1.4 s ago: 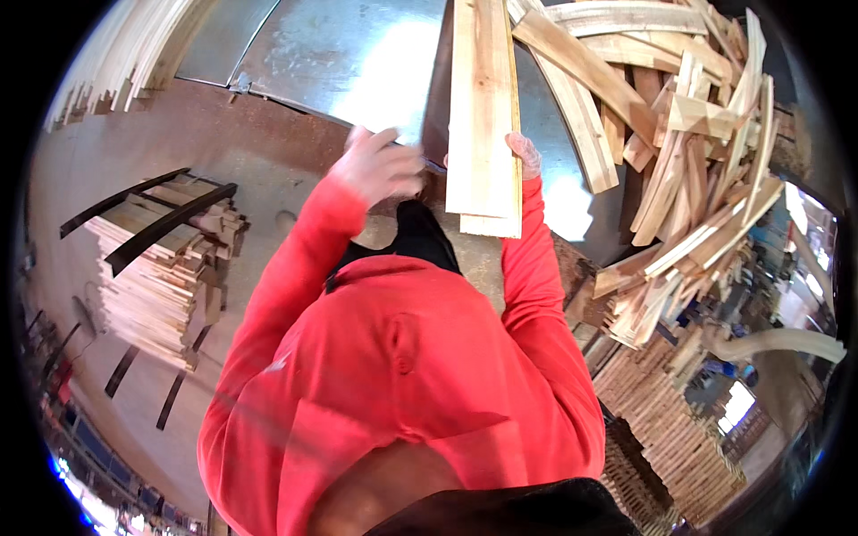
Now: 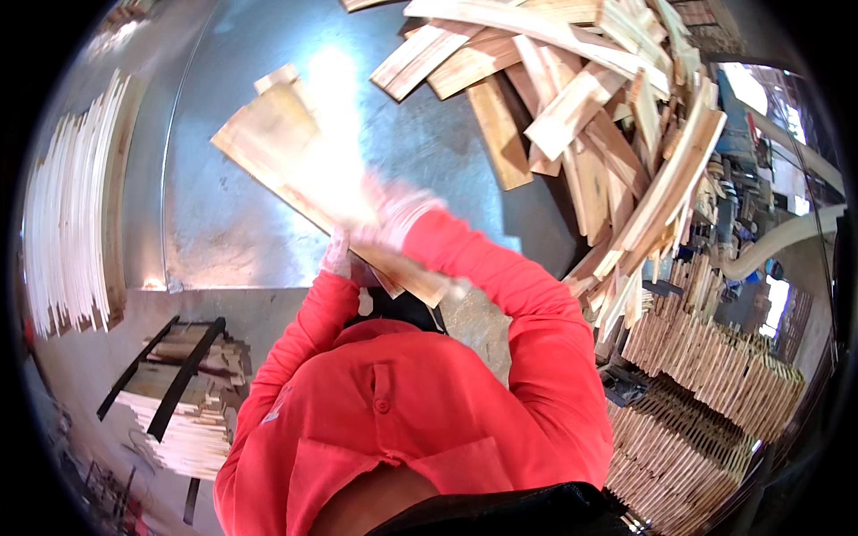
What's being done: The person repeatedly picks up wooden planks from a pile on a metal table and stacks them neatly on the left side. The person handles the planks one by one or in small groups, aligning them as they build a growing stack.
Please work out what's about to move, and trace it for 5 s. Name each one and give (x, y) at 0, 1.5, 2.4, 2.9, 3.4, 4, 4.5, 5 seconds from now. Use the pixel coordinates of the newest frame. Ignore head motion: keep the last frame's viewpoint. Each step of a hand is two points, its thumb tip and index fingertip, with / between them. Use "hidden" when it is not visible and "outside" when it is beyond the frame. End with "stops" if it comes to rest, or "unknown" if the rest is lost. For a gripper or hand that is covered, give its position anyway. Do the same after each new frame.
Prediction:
pale wooden plank: (315, 188) (214, 198) (217, 157) (243, 123) (248, 119) (251, 156) (233, 153) (234, 168)
pale wooden plank: (328, 208) (224, 196) (228, 160) (254, 132) (260, 127) (263, 154) (245, 150) (245, 166)
pale wooden plank: hidden (349, 113) (247, 164) (272, 144) (279, 138) (275, 150) (254, 146) (253, 162)
curved light wooden plank: hidden (504, 47) (476, 27) (502, 59) (468, 101) (287, 143) (256, 143) (255, 160)
curved yellowish wooden plank: hidden hidden hidden (512, 24) (512, 24) (512, 24) (380, 118) (421, 75)
left hand: (344, 227)/(364, 224) (244, 264)/(191, 243) (252, 271)/(205, 252) (272, 247)/(215, 217) (269, 244)/(217, 211) (285, 238)/(220, 212) (275, 238)/(222, 211) (260, 235)/(214, 212)
right hand: (357, 236)/(375, 178) (352, 207)/(395, 163) (434, 32)/(498, 30) (482, 46)/(507, 81) (478, 83)/(493, 92) (296, 181)/(309, 163) (430, 124)/(409, 78) (385, 36)/(379, 43)

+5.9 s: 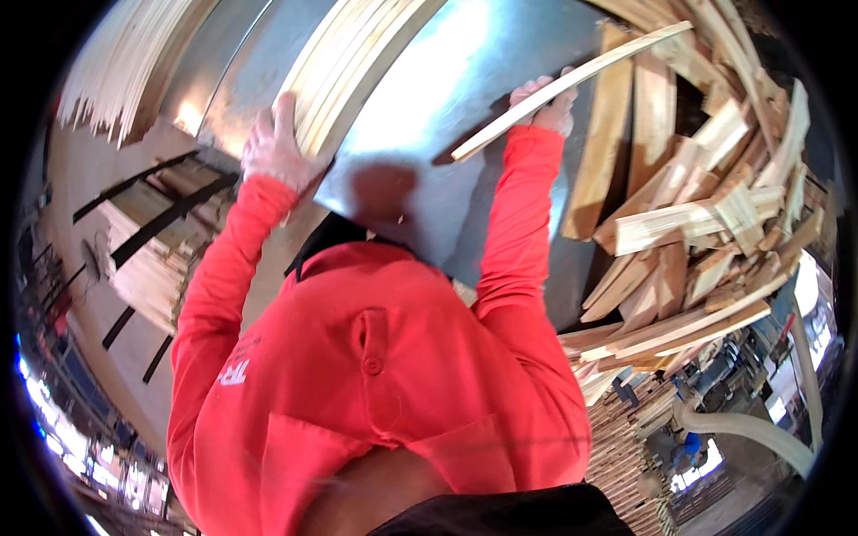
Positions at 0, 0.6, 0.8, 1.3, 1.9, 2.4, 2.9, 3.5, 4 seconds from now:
pale wooden plank: (328, 60) (282, 92) (269, 61) (134, 69) hidden hidden hidden hidden hidden
pale wooden plank: (342, 64) (302, 88) (284, 62) (140, 70) hidden hidden hidden hidden hidden
pale wooden plank: (354, 68) (321, 81) (298, 60) (144, 70) hidden hidden hidden hidden hidden
curved light wooden plank: (366, 72) (338, 71) (308, 53) (210, 52) hidden hidden hidden hidden hidden
curved yellowish wooden plank: (381, 75) (352, 63) (319, 43) (217, 52) hidden hidden hidden hidden hidden
curved knotty pale plank: (570, 82) (336, 50) (304, 38) (178, 38) (89, 163) (104, 319) hidden hidden hidden
knotty wooden plank: hidden hidden hidden hidden hidden hidden hidden (626, 300) (516, 182)
left hand: (324, 150)/(286, 93) (257, 93)/(285, 87) (240, 89)/(251, 80) (134, 135)/(131, 122) (162, 152)/(170, 131) (139, 290)/(140, 295) (188, 257)/(189, 253) (436, 273)/(445, 247) (477, 235)/(477, 216)
right hand: (570, 85)/(550, 74) (343, 59)/(353, 49) (316, 32)/(329, 35) (246, 26)/(241, 49) (195, 66)/(205, 49) (188, 82)/(198, 46) (311, 223)/(322, 192) (617, 255)/(658, 282) (528, 277)/(575, 257)

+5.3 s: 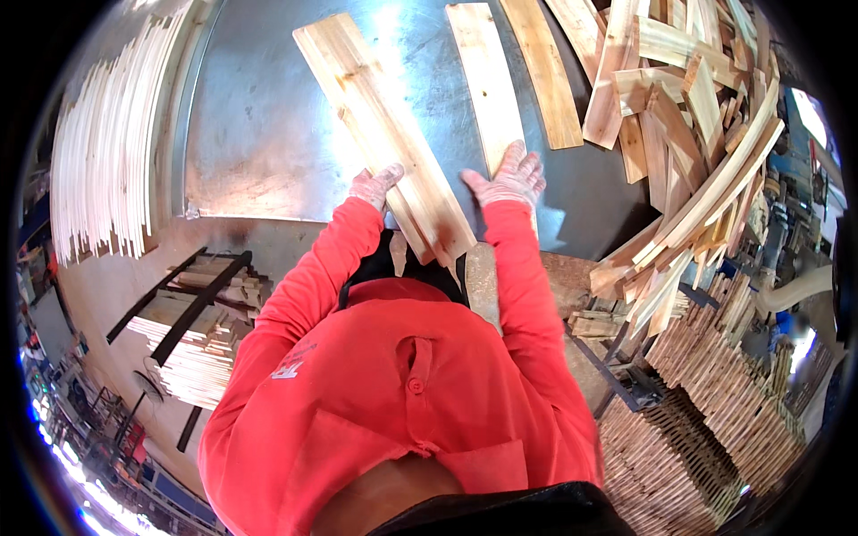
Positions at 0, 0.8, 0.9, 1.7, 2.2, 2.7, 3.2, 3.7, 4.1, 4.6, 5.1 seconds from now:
knotty wooden plank: (386, 141) (357, 140) (357, 141) (356, 111) (367, 109) (353, 179) (322, 142) (318, 136) (314, 117) stops
whitish wooden plank: (491, 100) (373, 130) (372, 132) (369, 108) (377, 103) (373, 169) (364, 124) (355, 127) (324, 112) stops
golden brown wooden plank: (544, 67) (383, 107) (383, 111) (382, 104) (392, 95) (412, 145) (420, 79) (458, 109) (409, 131) (378, 92) (214, 381)
streaked pale wooden plank: hidden hidden hidden (387, 101) (389, 94) (436, 127) (449, 84) (419, 102) (419, 102) (419, 102) (308, 122)
left hand: (397, 166)/(392, 160) (403, 155)/(396, 161) (403, 154)/(395, 161) (372, 118)/(339, 127) (407, 147)/(339, 130) (359, 142)/(333, 113) (308, 147)/(275, 132) (387, 146)/(338, 123) (284, 107)/(273, 85) (343, 184)/(314, 156) (208, 364)/(202, 368)
right hand: (469, 170)/(523, 142) (454, 177)/(490, 132) (476, 156)/(519, 117) (377, 192)/(399, 137) (391, 208)/(405, 164) (447, 179)/(468, 157) (420, 182)/(454, 136) (469, 184)/(454, 165) (562, 153)/(546, 133) (436, 69)/(468, 37) (336, 133)/(380, 92)

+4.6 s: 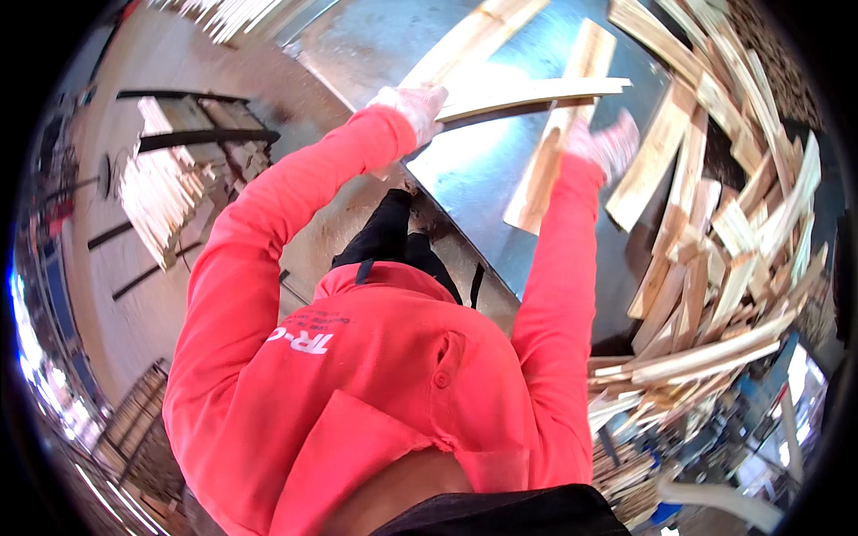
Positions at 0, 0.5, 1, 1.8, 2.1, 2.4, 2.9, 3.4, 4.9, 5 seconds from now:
knotty wooden plank: (456, 60) (456, 60) (500, 78) (386, 97) (400, 42) outside outside outside hidden hidden
whitish wooden plank: (466, 64) (466, 64) (504, 74) (406, 111) (394, 53) outside hidden hidden hidden hidden
golden brown wooden plank: (523, 96) (194, 181) (153, 172) hidden hidden hidden hidden hidden hidden hidden
streaked pale wooden plank: (563, 127) (490, 63) (465, 55) (409, 109) (402, 57) outside outside stops
broad light wooden plank: (654, 154) (654, 154) (654, 154) (654, 154) (654, 154) (655, 144) (547, 168) (543, 168) (534, 44) (523, 22)
left hand: (438, 134)/(435, 94) (187, 174)/(176, 175) (158, 179)/(156, 191) (343, 124)/(361, 116) (349, 94)/(336, 60) (281, 32)/outside (513, 170)/(520, 182) (533, 178)/(536, 176) (507, 63)/(512, 65) (506, 39)/(507, 38)
right hand: (575, 120)/(614, 120) (466, 95)/(520, 99) (450, 100)/(518, 81) (421, 113)/(408, 120) (561, 157)/(601, 177) (609, 186)/(649, 206) (597, 208)/(609, 215) (652, 225)/(664, 230) (664, 73)/(651, 83) (672, 55)/(660, 68)

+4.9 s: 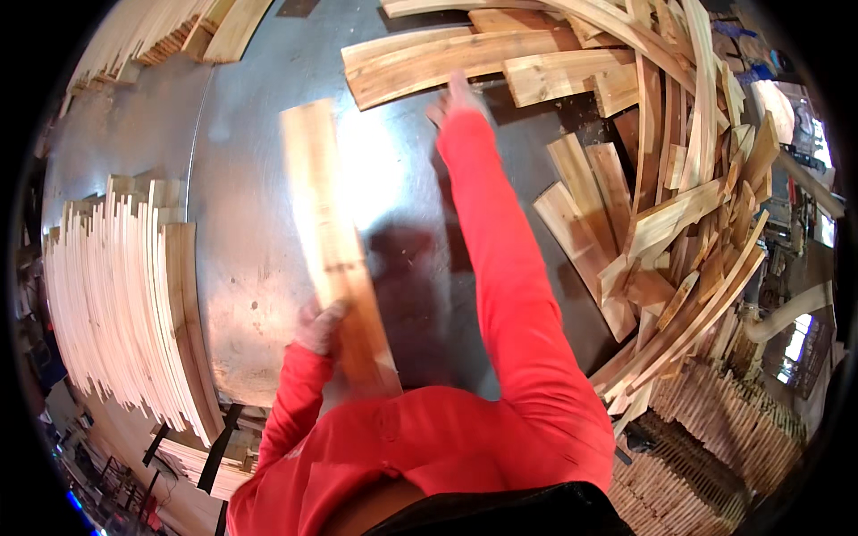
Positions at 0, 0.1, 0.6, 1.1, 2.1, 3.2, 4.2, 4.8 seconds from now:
broad light wooden plank: (335, 248) (307, 244) (351, 254) (372, 285) (353, 313) (337, 261) (427, 323) (439, 323)
curved tan wooden plank: (449, 64) (463, 53) (366, 247) (388, 278) (376, 302) (352, 252) (438, 319) (443, 323)
pinkish wooden plank: (583, 261) (583, 261) (583, 261) (549, 239) (444, 307) (429, 251) (447, 317) (438, 330)
yellowish wooden plank: (585, 194) (585, 194) (585, 194) (585, 194) (585, 194) (585, 194) (503, 286) (419, 339)
reddish wooden plank: (611, 194) (611, 194) (611, 194) (611, 194) (611, 194) (611, 194) hidden (649, 355)
left hand: (340, 305)/(343, 287) (316, 291)/(315, 272) (359, 272)/(334, 256) (370, 273)/(361, 261) (446, 353)/(432, 325) (374, 304)/(324, 274) (431, 337)/(409, 311) (428, 339)/(403, 321)
right hand: (455, 86)/(454, 103) (442, 51)/(446, 69) (449, 271)/(465, 247) (539, 261)/(561, 216) (449, 218)/(426, 201) (431, 199)/(429, 193) (482, 341)/(502, 318) (589, 361)/(617, 347)

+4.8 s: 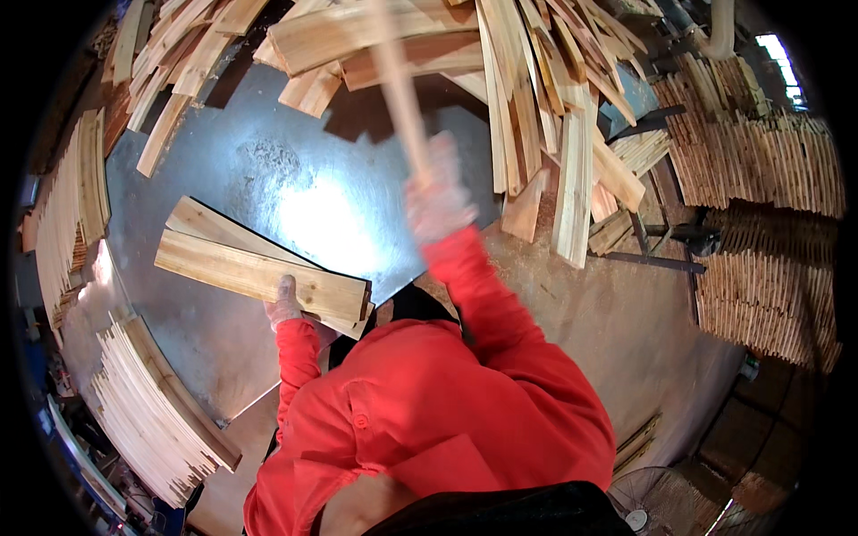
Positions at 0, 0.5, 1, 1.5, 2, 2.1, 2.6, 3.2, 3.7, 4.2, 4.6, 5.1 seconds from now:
broad light wooden plank: (261, 255) (224, 302) (192, 321) (189, 353) stops
curved tan wooden plank: (265, 252) (230, 296) (199, 317) (197, 347) stops
pinkish wooden plank: (268, 260) (233, 292) (206, 313) (204, 340) stops
yellowish wooden plank: (261, 277) (224, 287) (212, 309) (211, 334) stops
reddish wooden plank: (399, 94) (219, 255) (216, 308) (216, 331) stops
long knotty wooden plank: hidden hidden (502, 47) (516, 56) (232, 230) (207, 256) (203, 218) (307, 224) (327, 215) (300, 256) (320, 285) (245, 309)
wide pale wooden plank: (369, 29) (369, 29) (369, 29) (369, 29) (360, 19) (303, 19) (222, 178) (333, 214) (338, 208) (308, 248) (334, 280) (322, 281)
knotty yellow wooden plank: hidden hidden hidden hidden hidden hidden hidden (559, 170) (359, 200) (310, 235) (347, 275) (355, 228)
left hand: (288, 276)/(279, 278) (261, 305)/(249, 303) (239, 354)/(196, 347) (347, 255)/(312, 213) (292, 236)/(278, 221) (275, 254)/(254, 237) (288, 222)/(269, 203) (356, 240)/(345, 228) (352, 247)/(340, 234) (347, 326)/(309, 325) (340, 318)/(319, 309) (263, 328)/(253, 328)
right hand: (414, 171)/(435, 133) (315, 316)/(300, 285) (485, 86)/(526, 77) (511, 89)/(530, 77) (378, 46)/outside (324, 52)/outside (455, 39)/(497, 17) (542, 326)/(555, 307) (387, 299)/(397, 260) (350, 306)/(349, 293) (330, 291)/(328, 254) (335, 225)/(342, 216)

